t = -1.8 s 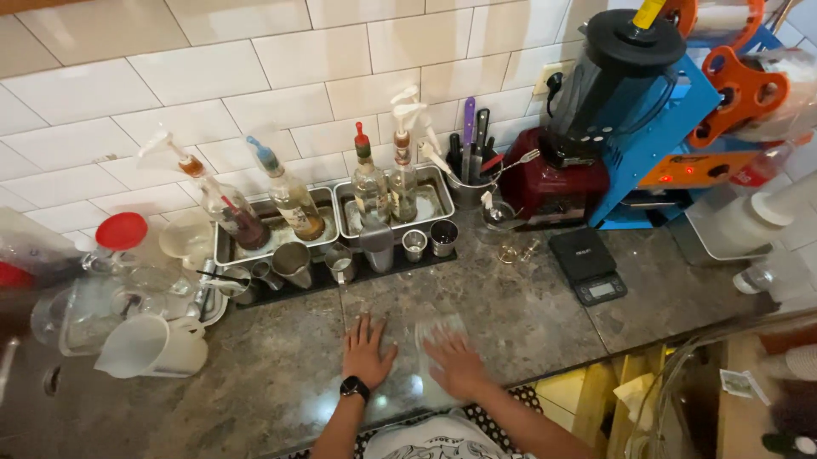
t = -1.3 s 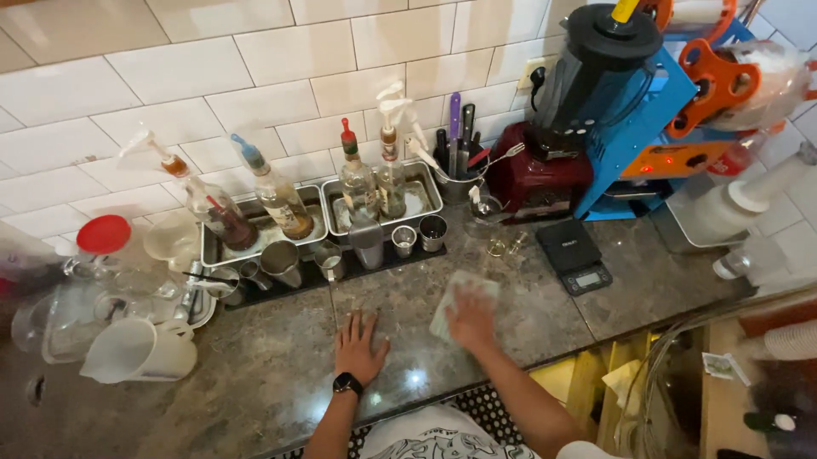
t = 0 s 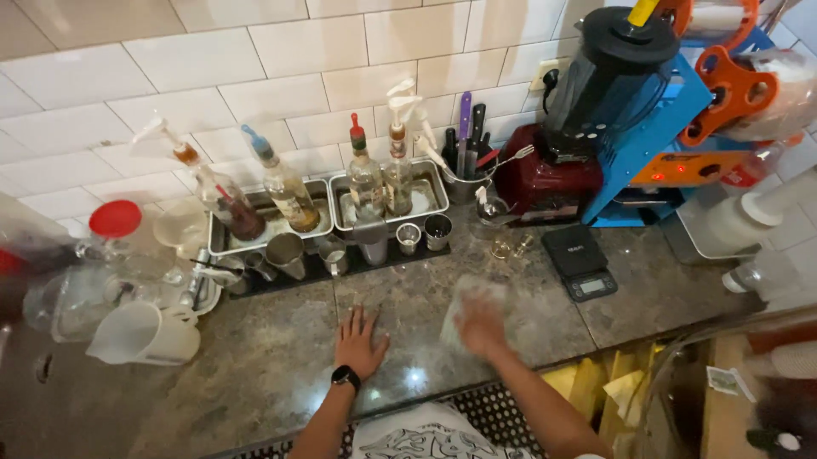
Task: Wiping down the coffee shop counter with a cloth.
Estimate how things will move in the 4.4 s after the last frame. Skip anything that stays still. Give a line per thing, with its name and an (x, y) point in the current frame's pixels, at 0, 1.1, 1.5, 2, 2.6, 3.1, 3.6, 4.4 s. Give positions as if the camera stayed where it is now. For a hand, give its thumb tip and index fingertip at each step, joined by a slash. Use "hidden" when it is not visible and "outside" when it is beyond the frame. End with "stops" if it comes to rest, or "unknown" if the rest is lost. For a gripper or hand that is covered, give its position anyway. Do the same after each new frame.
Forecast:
pale green checked cloth: (472, 314) (489, 335) (451, 359) (458, 322) (461, 316) (396, 318) (379, 328) (384, 328)
left hand: (388, 337)/(373, 311) (385, 339)/(379, 312) (388, 332)/(373, 309) (389, 333)/(378, 313) (390, 334)/(376, 311) (415, 334)/(415, 307) (403, 341)/(396, 315) (407, 344)/(399, 321)
right hand: (456, 316)/(463, 290) (471, 335)/(478, 308) (436, 371)/(434, 339) (442, 322)/(453, 293) (447, 311)/(459, 287) (445, 111)/(452, 84) outside outside

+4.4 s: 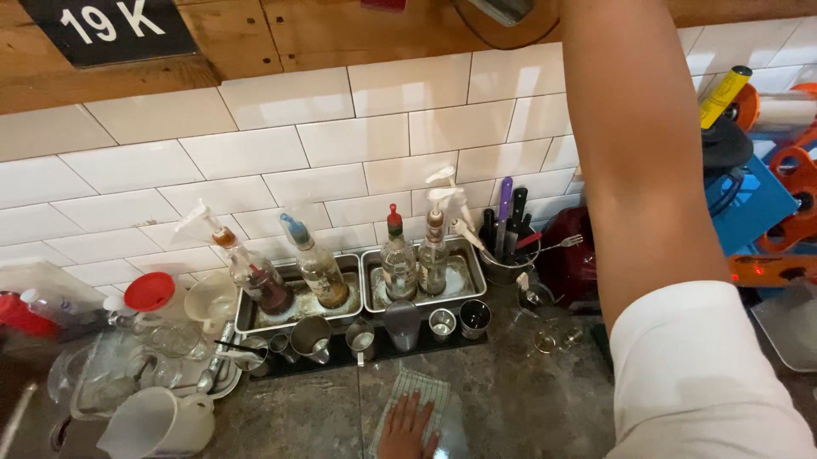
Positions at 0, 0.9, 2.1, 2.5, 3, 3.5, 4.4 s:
pale green checked cloth: (414, 412) (356, 411) (352, 444) (390, 453) (383, 417) (358, 410) (391, 409)
left hand: (438, 433)/(431, 404) (386, 415)/(367, 387) (382, 454)/(370, 416) outside/(413, 436) (409, 429)/(398, 393) (387, 415)/(374, 383) (421, 422)/(410, 386)
right hand: (449, 57)/outside (485, 447)/(484, 442) (502, 430)/(513, 406) stops

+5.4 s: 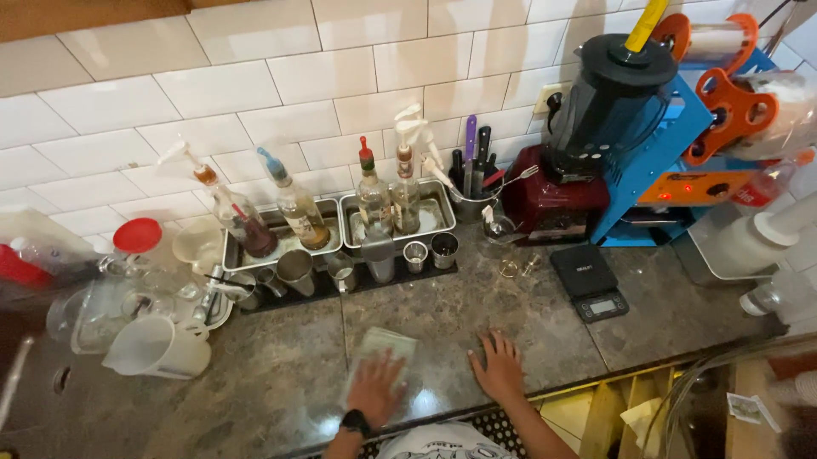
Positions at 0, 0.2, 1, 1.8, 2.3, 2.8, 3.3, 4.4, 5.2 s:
pale green checked cloth: (380, 366) (321, 353) (340, 350) (406, 360) (503, 339) (446, 380) (436, 349) (532, 355) (480, 353)
left hand: (406, 385)/(402, 355) (348, 351)/(333, 328) (372, 352)/(355, 327) (424, 367)/(422, 340) (371, 356)/(356, 330) (368, 362)/(353, 334) (362, 361)/(349, 337) (367, 362)/(353, 336) (476, 360)/(474, 332)
right hand: (470, 354)/(482, 334) (469, 353)/(481, 333) (468, 354)/(479, 333) (451, 358)/(460, 335) (486, 334)/(498, 309) (429, 390)/(428, 358) (415, 355)/(425, 327) (513, 350)/(522, 324) (563, 306)/(611, 281)

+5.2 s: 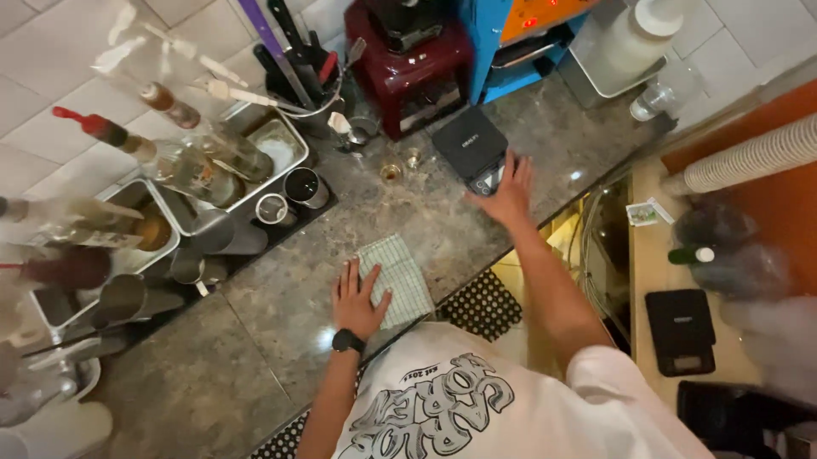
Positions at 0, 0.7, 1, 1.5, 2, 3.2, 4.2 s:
pale green checked cloth: (394, 280) (394, 280) (394, 280) (400, 267) (441, 217) (473, 201) (473, 201)
black digital scale: (477, 152) (513, 141) stops
small clear shot glass: (414, 159) (414, 159) (414, 159) (414, 159) (414, 159) (437, 142) (451, 130)
left hand: (390, 291)/(379, 265) (390, 288)/(380, 263) (389, 286)/(379, 262) (373, 289)/(362, 263) (384, 288)/(368, 259) stops
right hand: (466, 195)/(510, 148) (503, 182)/(549, 133) (503, 178)/(549, 127) (379, 302)/(374, 260) (407, 243)/(414, 210) (432, 155)/(439, 141) (383, 193)/(397, 155)

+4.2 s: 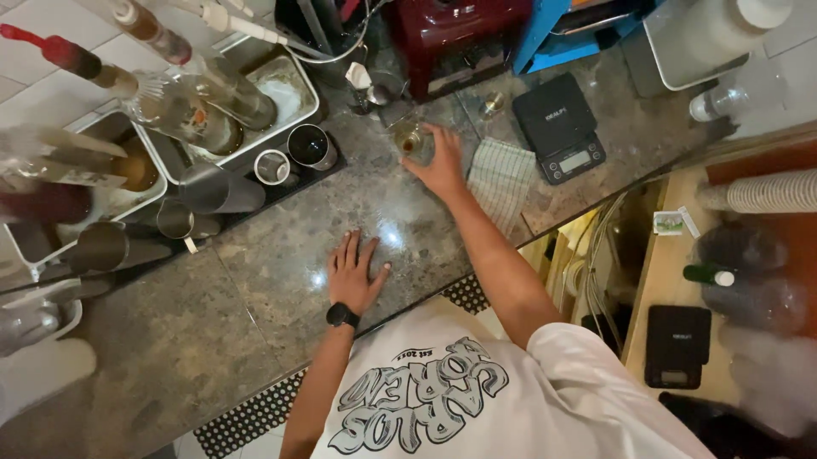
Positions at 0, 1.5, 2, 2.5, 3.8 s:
pale green checked cloth: (499, 186) (474, 198) (396, 179) (484, 188) (420, 218)
shot glass with amber residue: (411, 140) (448, 117) stops
left hand: (389, 265)/(377, 239) (390, 267)/(376, 241) (389, 265)/(374, 238) (392, 264)/(369, 240) (382, 270)/(361, 244)
right hand: (400, 164)/(421, 124) (459, 203)/(475, 179) (375, 201)/(376, 164) (450, 201)/(468, 168) (398, 237)/(405, 199)

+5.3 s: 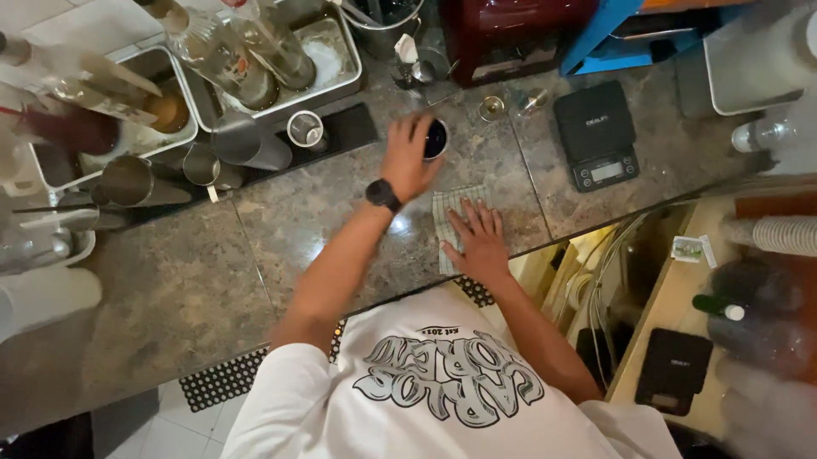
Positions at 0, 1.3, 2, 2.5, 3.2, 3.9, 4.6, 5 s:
pale green checked cloth: (462, 229) (502, 230) (500, 214) (370, 285) (307, 298) (297, 297) (355, 281) (389, 237)
steel cup with dark interior: (430, 139) (455, 136) stops
left hand: (442, 158)/(432, 113) (364, 220)/(343, 195) (345, 237)/(321, 209) (298, 270)/(288, 246) (274, 280)/(260, 255) stops
right hand: (441, 241)/(446, 210) (477, 240)/(484, 208) (471, 230)/(483, 196) (359, 310)/(358, 278) (293, 324)/(292, 285) (290, 320)/(285, 282) (347, 297)/(350, 261) (367, 249)/(380, 213)

